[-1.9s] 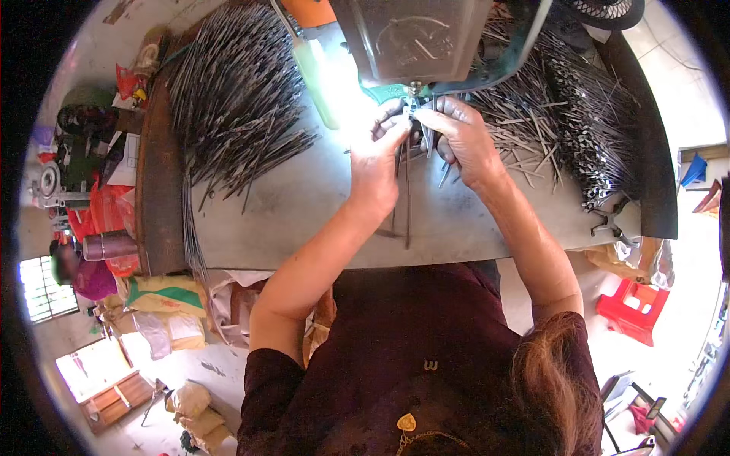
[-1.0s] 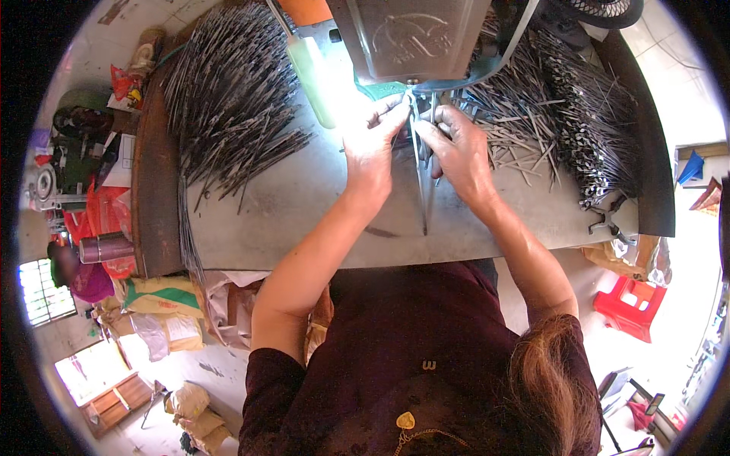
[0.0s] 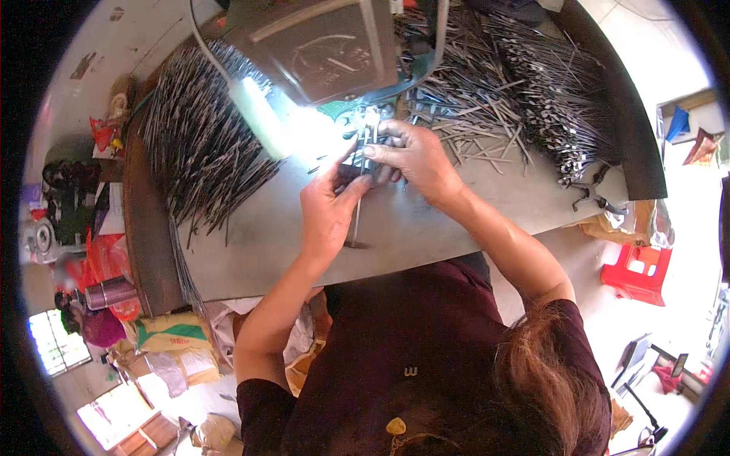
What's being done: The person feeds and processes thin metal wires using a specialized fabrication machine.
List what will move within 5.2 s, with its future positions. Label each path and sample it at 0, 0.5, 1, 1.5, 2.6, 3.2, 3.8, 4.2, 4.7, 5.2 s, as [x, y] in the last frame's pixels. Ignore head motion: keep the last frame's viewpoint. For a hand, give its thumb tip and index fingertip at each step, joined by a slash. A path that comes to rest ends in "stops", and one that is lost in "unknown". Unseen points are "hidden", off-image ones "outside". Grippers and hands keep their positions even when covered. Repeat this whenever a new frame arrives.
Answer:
hinged metal umbrella rib: [364, 165] [365, 161] [374, 160] [379, 149] [369, 108] [367, 109] [354, 114] [315, 157] [328, 184] [347, 190]
left hand: [366, 179]/[352, 142] [369, 185]/[364, 155] [373, 188]/[367, 151] [359, 174]/[357, 145] [322, 121]/[321, 117] [322, 122]/[322, 120] [318, 120]/[301, 115] [277, 127]/[289, 126] [301, 123]/[313, 122] [341, 126]/[342, 121]
right hand: [369, 148]/[367, 138] [374, 163]/[378, 154] [381, 166]/[387, 153] [402, 133]/[398, 132] [417, 103]/[411, 105] [416, 98]/[407, 98] [414, 88]/[406, 90] [542, 61]/[553, 68] [576, 32]/[583, 35] [500, 75]/[501, 73]

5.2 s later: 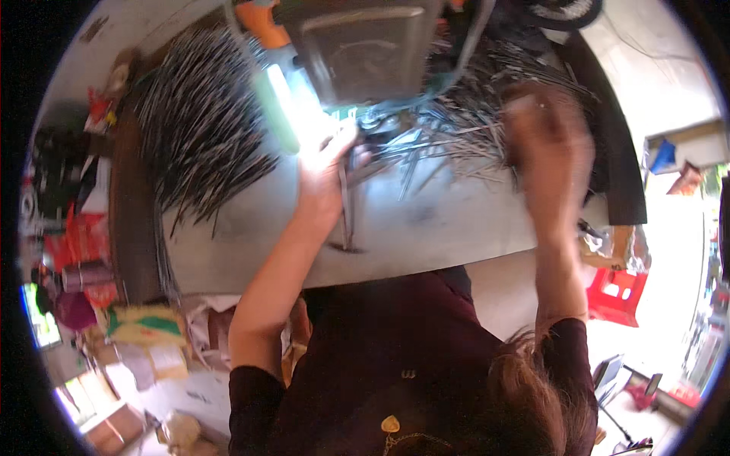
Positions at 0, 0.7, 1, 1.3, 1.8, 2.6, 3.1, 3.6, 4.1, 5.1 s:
left hand: [348, 130]/[348, 125] [363, 126]/[366, 116] [366, 125]/[369, 116] stops
right hand: [514, 103]/[513, 101] [380, 127]/[380, 135] [379, 126]/[376, 132] [380, 126]/[376, 131] [377, 124]/[376, 129] [385, 124]/[377, 131] [383, 123]/[376, 128] [385, 123]/[378, 130] [380, 132]/[378, 137] [383, 123]/[377, 131]

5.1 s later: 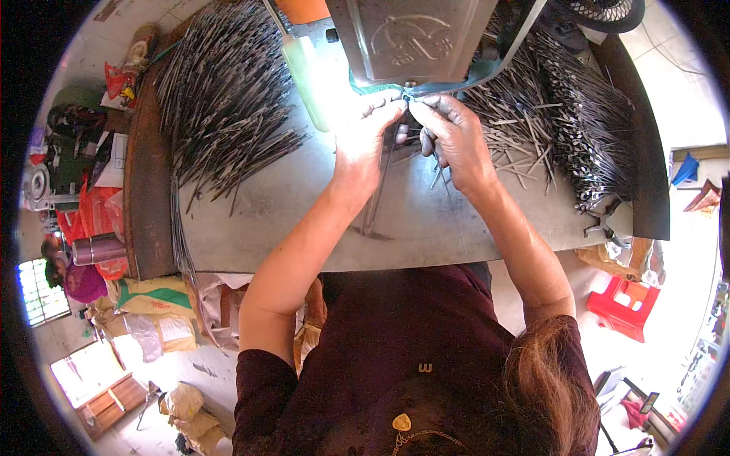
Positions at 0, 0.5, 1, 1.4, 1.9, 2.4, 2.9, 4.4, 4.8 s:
hinged metal umbrella rib: [380, 180] [379, 182] [378, 183] [380, 183] [412, 185] [410, 179] [417, 172] hidden hidden
thin dark wire with end fitting: [449, 201] [450, 203] [449, 205] [477, 189] [458, 203] [461, 195] [406, 190] hidden hidden
left hand: [402, 106]/[407, 102] [402, 107]/[405, 103] [401, 104]/[407, 109] [405, 110]/[404, 105] [406, 123]/[407, 123] [406, 116]/[401, 121] [407, 111]/[400, 114] [396, 192]/[395, 179] [388, 188]/[386, 178]
right hand: [419, 107]/[412, 115] [416, 108]/[411, 115] [417, 107]/[413, 114] [418, 106]/[417, 114] [425, 125]/[419, 132] [422, 119]/[414, 124] [422, 118]/[413, 122] [462, 169]/[452, 154] [458, 170]/[449, 164]

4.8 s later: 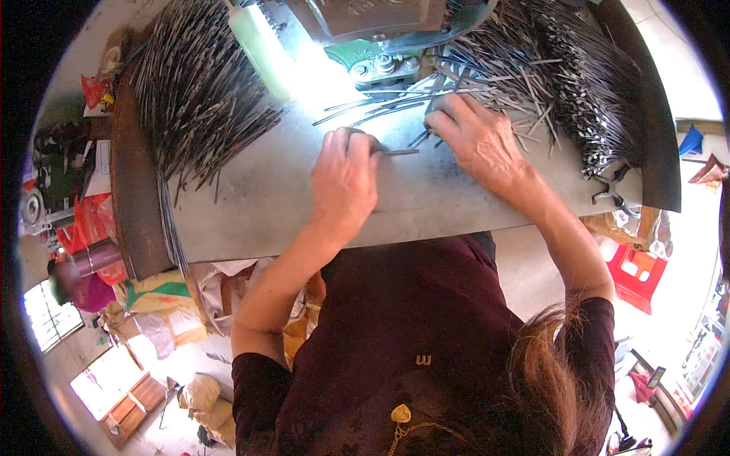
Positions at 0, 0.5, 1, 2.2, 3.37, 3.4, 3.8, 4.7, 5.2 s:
hinged metal umbrella rib: [388, 153] [383, 159] [349, 82] [367, 79] [373, 72] [381, 103] [377, 119] [334, 172] [355, 157]
short flat metal strips: [433, 123] [445, 95] [411, 86] [398, 83] [413, 86] [413, 91] [430, 108] [413, 97] [409, 90]
left hand: [375, 155]/[371, 145] [365, 168]/[369, 158] [354, 76]/[359, 64] [376, 75]/[382, 66] [377, 71]/[375, 72] [380, 75]/[378, 77] [367, 126]/[371, 115] [365, 115]/[369, 104] [380, 70]/[382, 63]
right hand: [451, 131]/[441, 125] [450, 103]/[443, 88] [415, 94]/[409, 81] [402, 91]/[401, 83] [416, 88]/[411, 80] [416, 92]/[411, 83] [442, 108]/[440, 101] [411, 91]/[406, 99] [404, 72]/[400, 81]

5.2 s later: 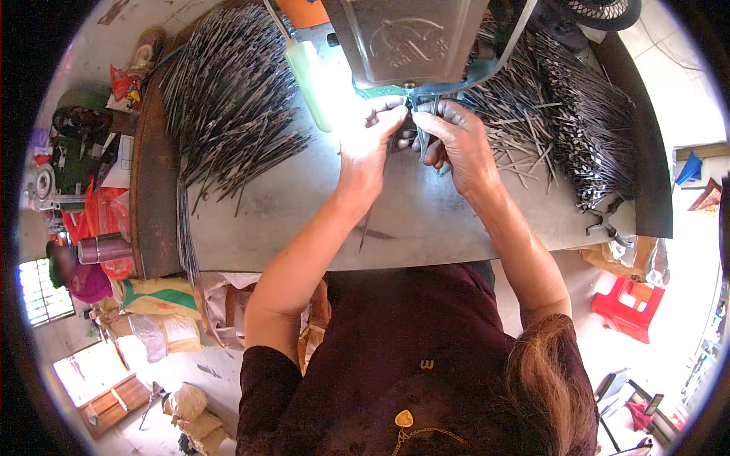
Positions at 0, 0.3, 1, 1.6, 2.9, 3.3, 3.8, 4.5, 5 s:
hinged metal umbrella rib: [374, 188] [371, 187] [378, 188] [380, 190] [416, 172] [411, 168] [410, 172] [416, 170] [396, 139]
left hand: [401, 111]/[403, 104] [398, 109]/[397, 102] [401, 109]/[402, 103] [401, 106]/[403, 101] [400, 113]/[402, 102] [401, 108]/[403, 99] [400, 113]/[403, 103] [398, 111]/[396, 103] [399, 120]/[387, 105]
right hand: [423, 115]/[418, 122] [423, 114]/[417, 122] [420, 113]/[415, 117] [419, 112]/[414, 117] [419, 131]/[423, 137] [414, 130]/[417, 136] [415, 130]/[415, 133] [419, 125]/[421, 135] [418, 121]/[412, 124]

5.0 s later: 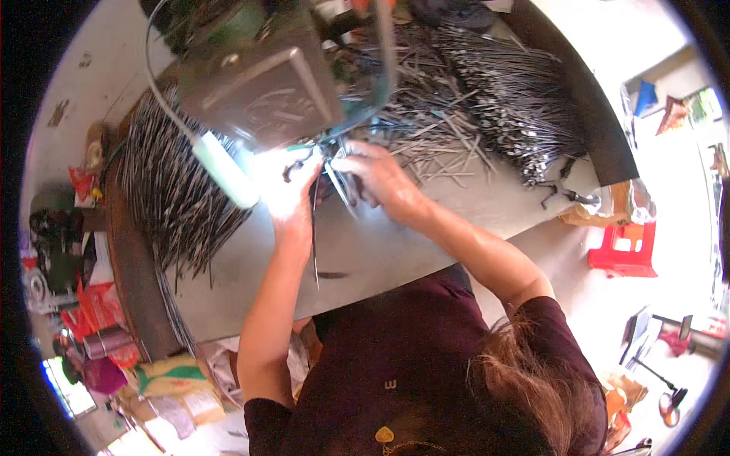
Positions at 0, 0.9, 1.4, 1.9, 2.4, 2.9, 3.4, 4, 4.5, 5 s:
hinged metal umbrella rib: [325, 182] [322, 155] [318, 146] [318, 146] [323, 150] [322, 153] [296, 229] [295, 234] [301, 233] [307, 236]
thin dark wire with end fitting: hidden hidden hidden hidden hidden hidden [507, 48] [594, 66] [421, 203] [412, 205]
left hand: [323, 164]/[309, 152] [286, 171]/[285, 165] [295, 164]/[292, 161] [292, 163]/[287, 161] [294, 157]/[288, 155] [264, 163]/[270, 159] [259, 164]/[267, 166] [262, 174]/[267, 168] [270, 171]/[275, 166] [280, 178]/[281, 171]
right hand: [339, 160]/[336, 164] [366, 136]/[359, 135] [368, 134]/[360, 128] [365, 134]/[358, 128] [374, 120]/[360, 125] [391, 125]/[390, 123] [522, 56]/[530, 51] [638, 61]/[636, 58] [484, 209]/[485, 200] [393, 195]/[400, 194]

